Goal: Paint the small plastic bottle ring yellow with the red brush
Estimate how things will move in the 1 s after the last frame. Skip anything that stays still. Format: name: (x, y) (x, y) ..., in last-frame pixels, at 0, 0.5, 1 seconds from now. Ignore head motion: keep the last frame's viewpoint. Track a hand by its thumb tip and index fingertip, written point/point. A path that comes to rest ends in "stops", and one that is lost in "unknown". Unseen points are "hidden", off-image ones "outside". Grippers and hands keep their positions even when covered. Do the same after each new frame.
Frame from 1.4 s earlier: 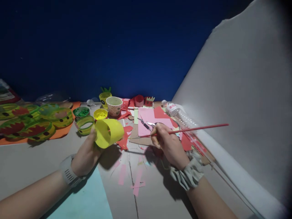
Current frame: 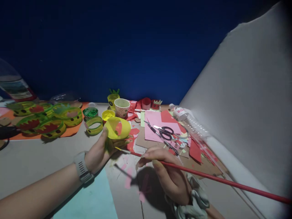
yellow painted plastic bottle ring: (118, 129) (125, 138) (139, 165)
long red paintbrush: (194, 173) (213, 162) (208, 172)
left hand: (108, 126)/(124, 128) (116, 133)/(131, 138) (137, 186)/(139, 149)
right hand: (152, 163)/(144, 159) (180, 138)/(172, 133) (172, 137)/(164, 132)

